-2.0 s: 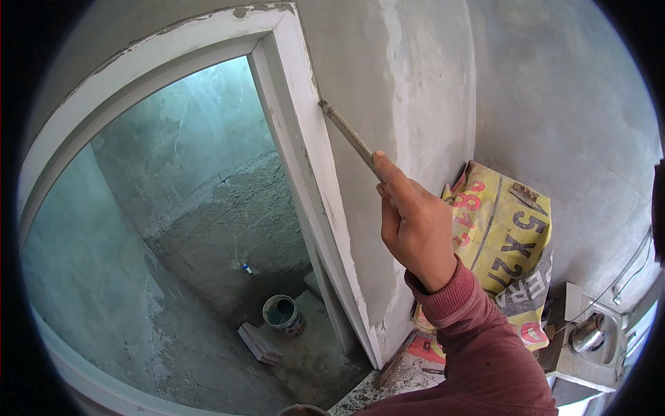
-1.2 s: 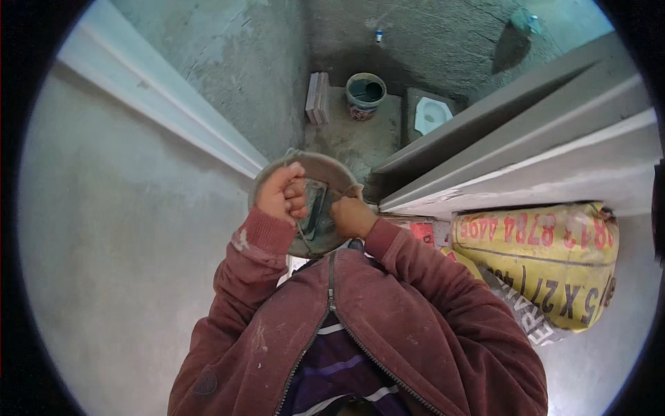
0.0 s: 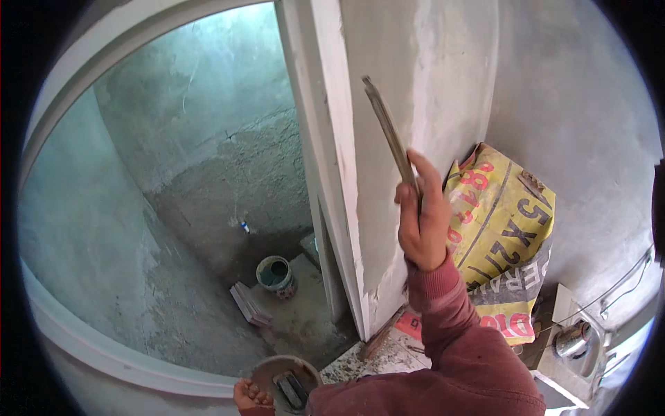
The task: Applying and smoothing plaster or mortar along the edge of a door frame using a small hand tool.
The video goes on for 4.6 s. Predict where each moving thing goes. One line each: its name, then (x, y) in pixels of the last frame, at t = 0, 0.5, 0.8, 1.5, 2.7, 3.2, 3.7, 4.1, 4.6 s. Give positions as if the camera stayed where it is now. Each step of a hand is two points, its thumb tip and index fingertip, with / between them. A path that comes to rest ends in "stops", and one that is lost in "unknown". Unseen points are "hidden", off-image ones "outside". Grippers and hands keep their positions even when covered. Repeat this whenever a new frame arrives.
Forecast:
thin long-handled brush: (391, 135) (376, 100) (376, 100) (375, 115) (381, 164) (335, 283) (310, 342) (392, 155) (378, 138)
small mortar bucket with wire handle: (285, 384) (285, 386) (286, 385) (288, 384) (284, 381) (298, 370) (290, 377) (293, 384) (294, 383)
left hand: (237, 379)/(247, 385) (240, 386)/(250, 395) (242, 386)/(252, 392) (248, 388)/(257, 387) (246, 385)/(252, 396) (242, 371)/(252, 381) (250, 368)/(259, 376) (246, 377)/(257, 384) (247, 379)/(256, 385)
right hand: (405, 196)/(407, 162) (398, 153)/(398, 117) (403, 151)/(400, 115) (402, 174)/(398, 133) (402, 222)/(404, 182) (302, 387)/(300, 385) (328, 344)/(325, 339) (412, 204)/(413, 178) (403, 189)/(401, 160)

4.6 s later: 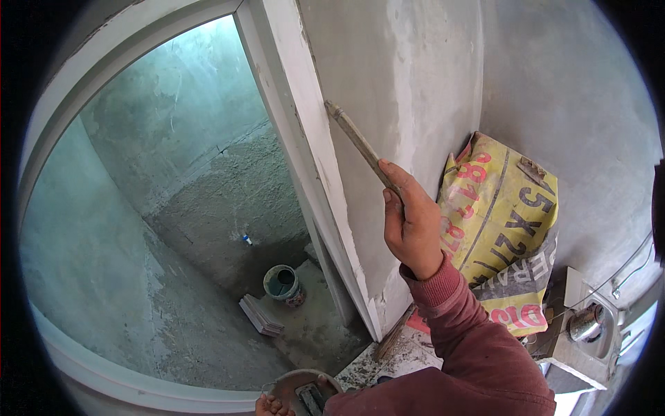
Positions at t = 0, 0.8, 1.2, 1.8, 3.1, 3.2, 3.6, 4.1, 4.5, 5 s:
thin long-handled brush: (361, 144) (362, 162) (362, 175) (321, 293) (366, 118) (363, 114) (359, 115) (360, 136) (362, 151) (367, 176)
left hand: (259, 394)/(269, 400) (261, 391)/(270, 403) (262, 391)/(271, 401) (261, 388)/(270, 392) (269, 393)/(277, 395) (274, 398)/(280, 398) (269, 397)/(278, 398) stops
right hand: (394, 195)/(387, 166) (400, 219)/(390, 184) (399, 233)/(389, 197) (363, 319)/(345, 304) (404, 170)/(403, 144) (398, 166)/(396, 140) (400, 168)/(393, 142) (399, 194)/(394, 162) (400, 205)/(392, 177) (401, 229)/(397, 200)

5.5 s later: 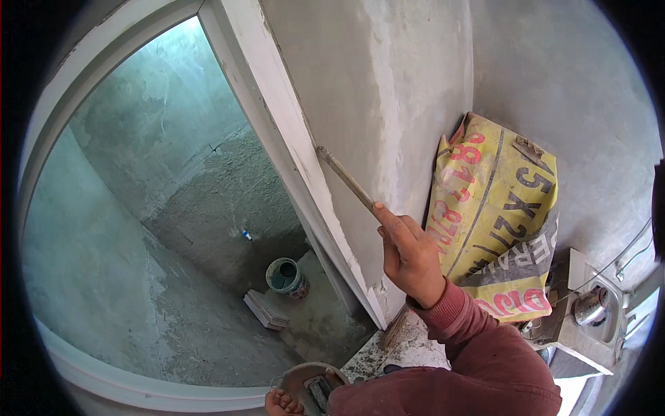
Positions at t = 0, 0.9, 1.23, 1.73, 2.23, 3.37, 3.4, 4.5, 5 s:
thin long-handled brush: (350, 182) (358, 212) (359, 206) (362, 197) (365, 186) (334, 156) (335, 157) (347, 201) (350, 207)
left hand: (272, 392)/(282, 398) (269, 390)/(279, 396) (266, 379)/(277, 387) (263, 381)/(271, 393) (275, 396)/(283, 408) (270, 402)/(281, 415) stops
right hand: (388, 235)/(380, 205) (395, 258)/(386, 233) (340, 379)/(335, 377) (336, 373)/(341, 368) (391, 234)/(389, 197) (373, 215)/(362, 175) (373, 217)/(362, 176) (377, 253)/(373, 212) (381, 259)/(373, 220)

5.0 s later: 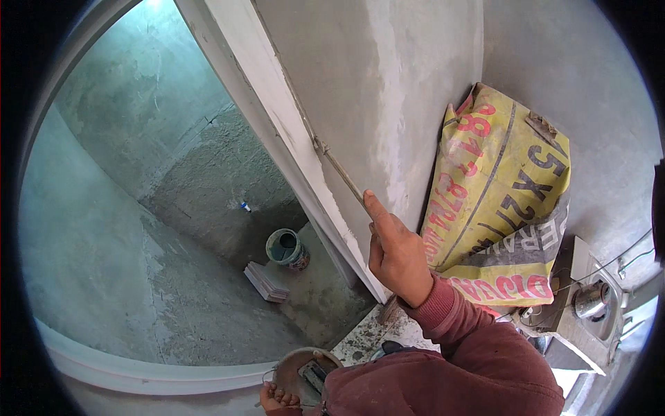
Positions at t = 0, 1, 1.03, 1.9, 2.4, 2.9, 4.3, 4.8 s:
thin long-handled brush: (346, 178) hidden hidden (354, 181) (345, 178) (346, 187) hidden (337, 327)
small mortar bucket with wire handle: (308, 378) (307, 370) (306, 370) (311, 369) (311, 368) (311, 367) (305, 361) (306, 367)
left hand: (269, 382)/(277, 395) (266, 369)/(274, 376) stops
right hand: (381, 236)/(372, 193) (330, 369)/(328, 366) (328, 370)/(326, 366) (384, 227)/(378, 190) (378, 231)/(368, 191) (379, 243)/(370, 200) (328, 363)/(327, 360) (365, 326)/(360, 319)

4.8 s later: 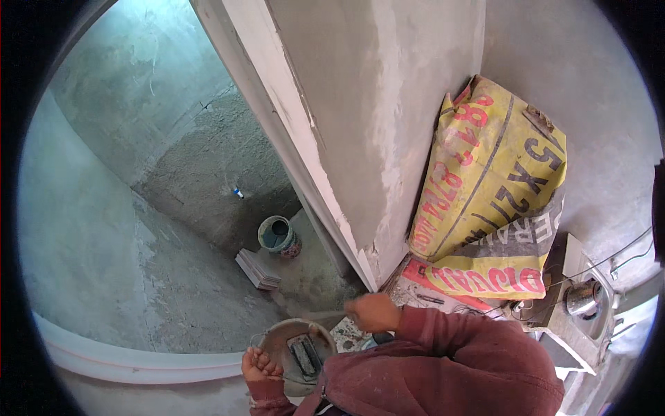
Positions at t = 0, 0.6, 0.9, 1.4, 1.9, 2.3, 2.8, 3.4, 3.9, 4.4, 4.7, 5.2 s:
thin long-handled brush: (328, 314) (346, 170) (345, 169) (350, 184) (350, 192) (355, 201) (341, 232) (326, 266) (355, 191) (351, 192) (352, 197) (355, 206)
left hand: (248, 348)/(257, 355) (253, 365)/(261, 376) (254, 363)/(263, 373) (255, 361)/(264, 370) (255, 361)/(264, 369) (256, 362)/(265, 369) (258, 350)/(266, 361) (248, 354)/(258, 361) (253, 368)/(263, 375) (258, 367)/(265, 380) stops
right hand: (357, 313)/(352, 306) (371, 214)/(369, 179) (373, 217)/(368, 181) (377, 231)/(371, 195) (377, 237)/(372, 202) (380, 243)/(376, 210) (323, 351)/(322, 348) (358, 291)/(356, 277) (379, 231)/(377, 208) (378, 234)/(374, 207) (378, 238)/(374, 212) (379, 245)/(376, 219)

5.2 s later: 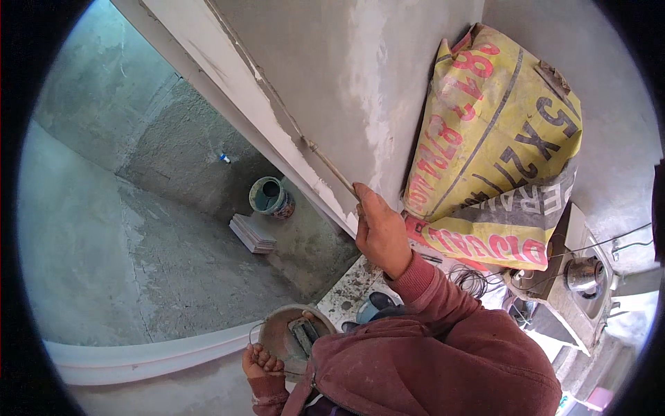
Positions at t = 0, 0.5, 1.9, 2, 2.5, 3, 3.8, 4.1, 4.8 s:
thin long-handled brush: (334, 170) (335, 174) (298, 276) (308, 236) (333, 170) (336, 176) (341, 188) (343, 191) hidden
left hand: (247, 344)/(255, 359) (245, 345)/(256, 353) (238, 328)/(248, 336) (239, 328)/(249, 336) (246, 339)/(255, 345) (248, 335)/(257, 342) (249, 333)/(258, 342) (249, 334)/(259, 342) (247, 327)/(256, 336)
right hand: (365, 215)/(359, 185) (364, 218)/(359, 189) (337, 297)/(331, 286) (350, 263)/(347, 246) (361, 204)/(363, 188) (363, 216)/(363, 196) (366, 226)/(365, 207) (368, 225)/(366, 209) (314, 323)/(315, 322)

